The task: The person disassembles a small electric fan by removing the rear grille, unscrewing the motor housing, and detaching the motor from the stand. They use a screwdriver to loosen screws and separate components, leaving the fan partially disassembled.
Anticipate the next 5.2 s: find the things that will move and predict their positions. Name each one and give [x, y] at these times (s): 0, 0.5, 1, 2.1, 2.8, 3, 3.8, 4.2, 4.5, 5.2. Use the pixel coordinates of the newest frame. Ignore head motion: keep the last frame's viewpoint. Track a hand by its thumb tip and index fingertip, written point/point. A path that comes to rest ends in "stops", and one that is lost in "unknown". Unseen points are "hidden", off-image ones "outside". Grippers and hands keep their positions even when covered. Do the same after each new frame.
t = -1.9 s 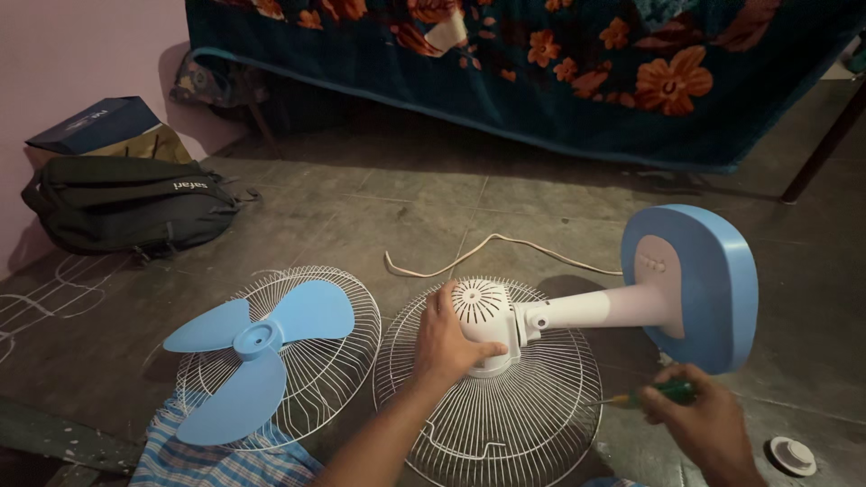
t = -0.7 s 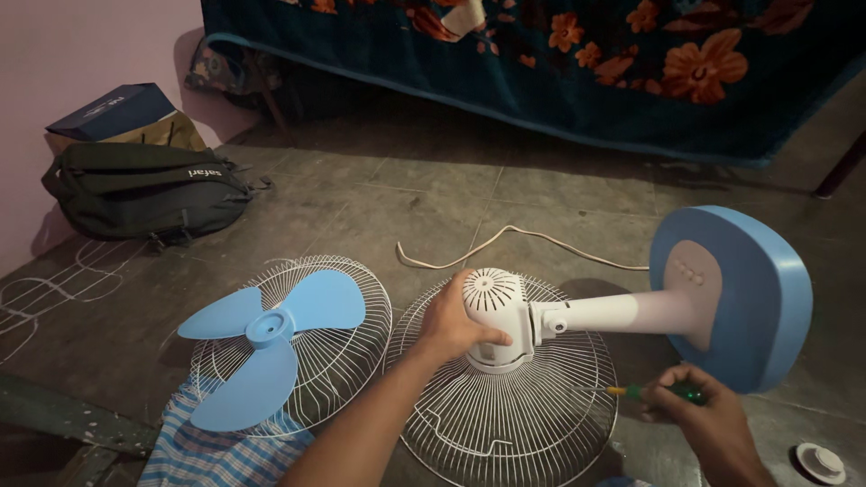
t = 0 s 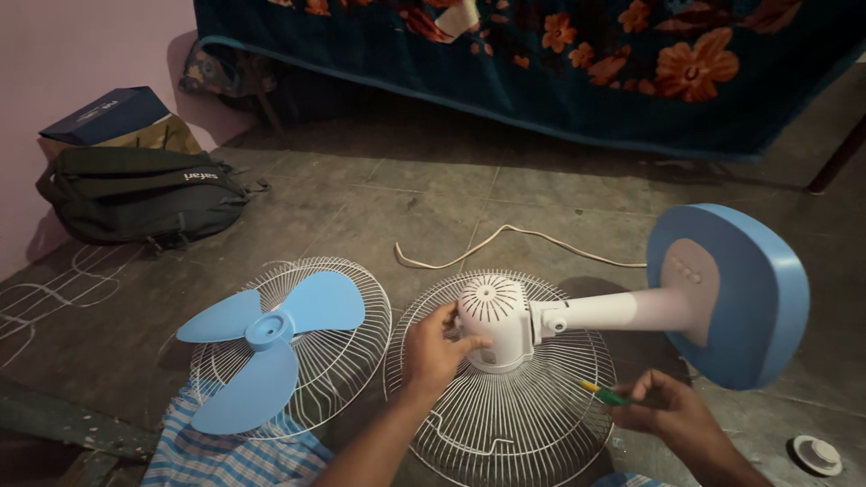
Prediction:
green-handled screwdriver: [604, 394] [616, 413] [615, 411] [611, 413] [658, 426] [644, 417] hidden hidden hidden hidden
left hand: [488, 346]/[461, 304] [458, 329]/[449, 318] [457, 327]/[449, 302] [490, 352]/[455, 294] [451, 328]/[450, 319] [448, 324]/[450, 315] [461, 325]/[464, 314] [455, 327]/[453, 313] [462, 324]/[455, 327] [462, 325]/[456, 317]
right hand: [623, 410]/[639, 402] [618, 425]/[620, 414] [613, 424]/[621, 414] [605, 427]/[622, 428] [656, 436]/[677, 420] [646, 427]/[676, 406] [487, 343]/[494, 276] stops

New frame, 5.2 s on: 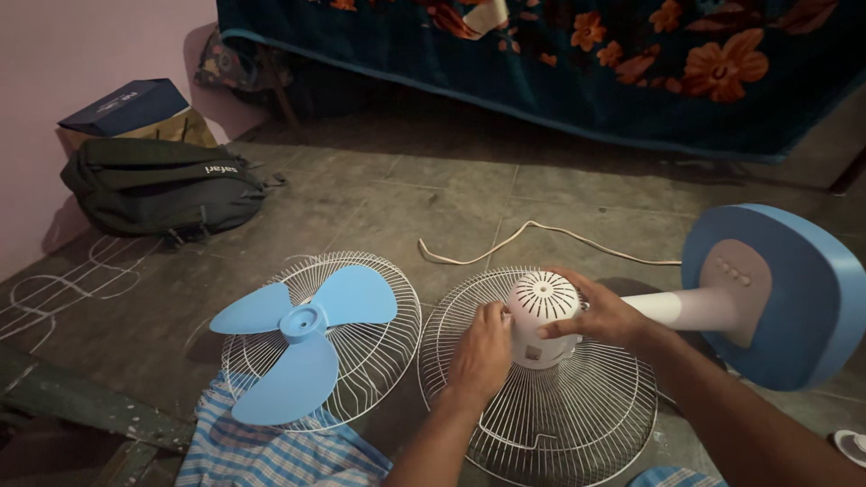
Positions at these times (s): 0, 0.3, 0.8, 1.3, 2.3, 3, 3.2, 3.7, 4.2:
left hand: [509, 319]/[500, 312] [503, 308]/[512, 328] [505, 304]/[502, 315] [509, 323]/[501, 315] [504, 310]/[512, 317] [501, 310]/[509, 333] [511, 316]/[502, 310] [497, 300]/[504, 326] [508, 319]/[502, 329]

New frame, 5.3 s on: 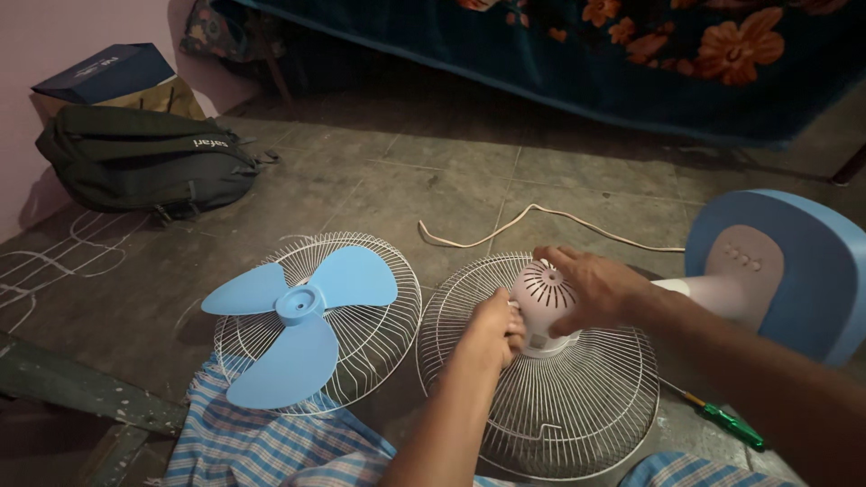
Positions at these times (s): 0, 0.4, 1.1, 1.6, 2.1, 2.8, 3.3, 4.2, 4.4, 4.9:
white and blue table fan: [548, 313] [540, 313] [550, 318] [554, 318] [554, 318] [551, 318] [551, 312] [623, 215] [601, 235] [589, 262]
small white oscillation knob: [514, 306] [514, 307] [513, 308] [519, 308] [514, 309] [508, 310] hidden hidden hidden [594, 226]
left hand: [502, 292]/[511, 309] [500, 292]/[514, 321] [511, 304]/[510, 309] [520, 311]/[513, 313] [515, 295]/[513, 314] [501, 303]/[515, 318] [503, 287]/[508, 301] [775, 154]/[717, 138] [722, 181]/[672, 166] [640, 229]/[598, 196]
right hand: [559, 335]/[534, 251] [557, 333]/[525, 249] [560, 338]/[536, 254] [564, 339]/[539, 250] [566, 337]/[542, 252] [592, 350]/[567, 248] [609, 319]/[608, 297] [596, 257]/[595, 231] [578, 274]/[585, 246] [562, 314]/[570, 268]

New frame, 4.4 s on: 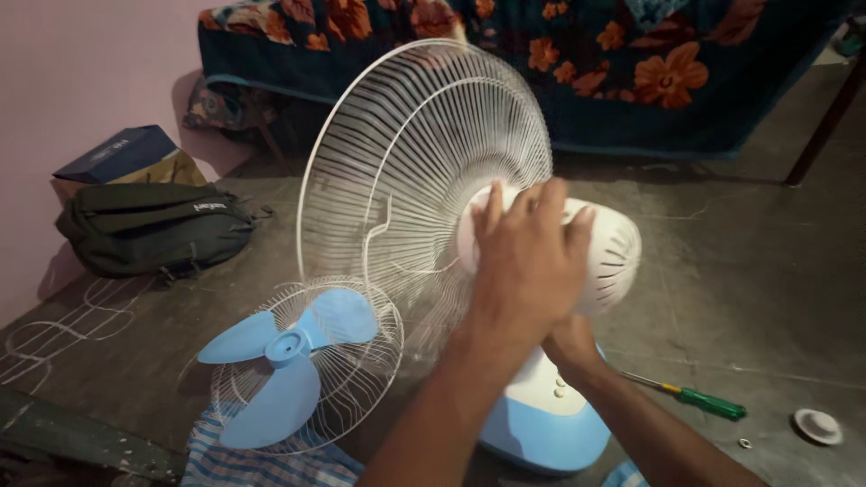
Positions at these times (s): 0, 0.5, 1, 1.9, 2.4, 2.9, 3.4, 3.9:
white and blue table fan: [534, 264] [525, 289] [498, 285] [515, 285] [527, 283] [520, 286] [523, 292] [524, 292]
small white oscillation knob: hidden [517, 258] [517, 258] [523, 263] [526, 265] [525, 271] [525, 276] hidden
left hand: [594, 215]/[564, 204] [533, 260]/[506, 234] [520, 277]/[510, 249] [530, 247]/[503, 265] [522, 275]/[513, 254] [512, 289]/[532, 225] [523, 251]/[507, 265] [513, 293]/[510, 265]
right hand: [530, 300]/[539, 273] [520, 338]/[526, 294] [591, 290]/[578, 220] [514, 316]/[502, 238] [518, 315]/[512, 242] [514, 313]/[521, 261] [516, 323]/[506, 249] [512, 325]/[508, 241]

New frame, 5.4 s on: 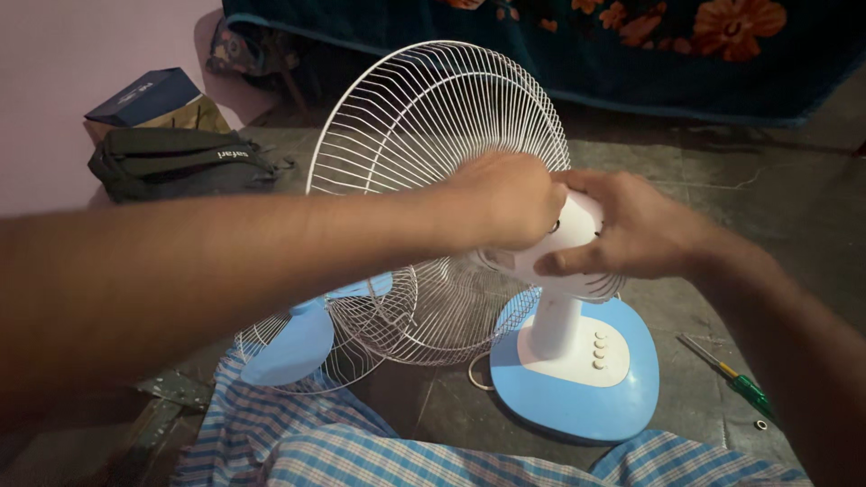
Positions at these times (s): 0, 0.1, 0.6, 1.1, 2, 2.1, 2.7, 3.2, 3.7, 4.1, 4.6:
white and blue table fan: [545, 246] [547, 248] [550, 246] [556, 252] [554, 250] [546, 248] [539, 237] [526, 240] stops
small white oscillation knob: hidden [546, 227] [548, 225] [551, 225] [555, 225] [555, 221] [555, 191] [549, 195] [542, 199] [547, 200] [553, 200]
left hand: [545, 200]/[529, 211] [540, 237]/[550, 173] [557, 202]/[536, 214] [529, 254]/[530, 227] [563, 178]/[545, 224] [573, 203]/[534, 228] [625, 266]/[539, 227] [627, 254]/[472, 214] [625, 262]/[473, 215] stops
right hand: [534, 277]/[538, 197] [536, 274]/[535, 206] [546, 273]/[533, 195] [547, 280]/[534, 196] [548, 278]/[541, 198] [556, 273]/[540, 187] [522, 219]/[559, 179] [538, 203]/[573, 198] [547, 212]/[531, 209] [542, 211]/[597, 185] [562, 220]/[581, 188]

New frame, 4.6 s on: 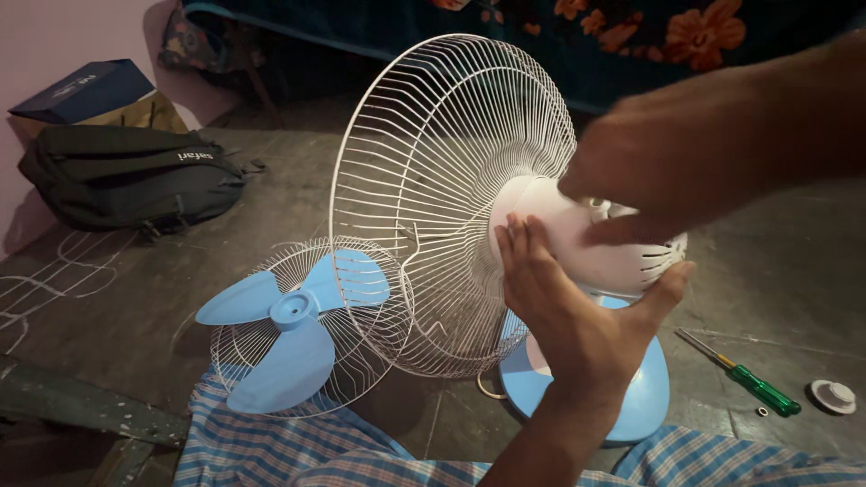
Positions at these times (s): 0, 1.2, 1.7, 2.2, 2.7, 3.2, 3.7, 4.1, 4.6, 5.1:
white and blue table fan: [571, 245] [572, 246] [561, 246] [566, 243] [581, 250] [573, 260] [572, 243] [579, 232] [585, 229] [587, 230]
small white oscillation knob: [598, 207] hidden [582, 203] hidden hidden hidden [708, 339] [698, 362] [693, 370] [695, 372]
left hand: [684, 272]/[525, 222] [685, 277]/[526, 222] [678, 267]/[519, 220] [666, 248]/[556, 181] [670, 254]/[565, 190] [670, 265]/[599, 191] [652, 265]/[600, 199] [652, 266]/[590, 218] [654, 254]/[590, 215] [662, 260]/[584, 203]
right hand: [611, 227]/[627, 195] [592, 223]/[601, 191] [580, 231]/[611, 196] [590, 205]/[634, 209] [633, 222]/[656, 217] [746, 196]/[720, 182] [724, 337]/[692, 329] [721, 372]/[683, 344] [711, 375]/[673, 340] [691, 374]/[691, 360]

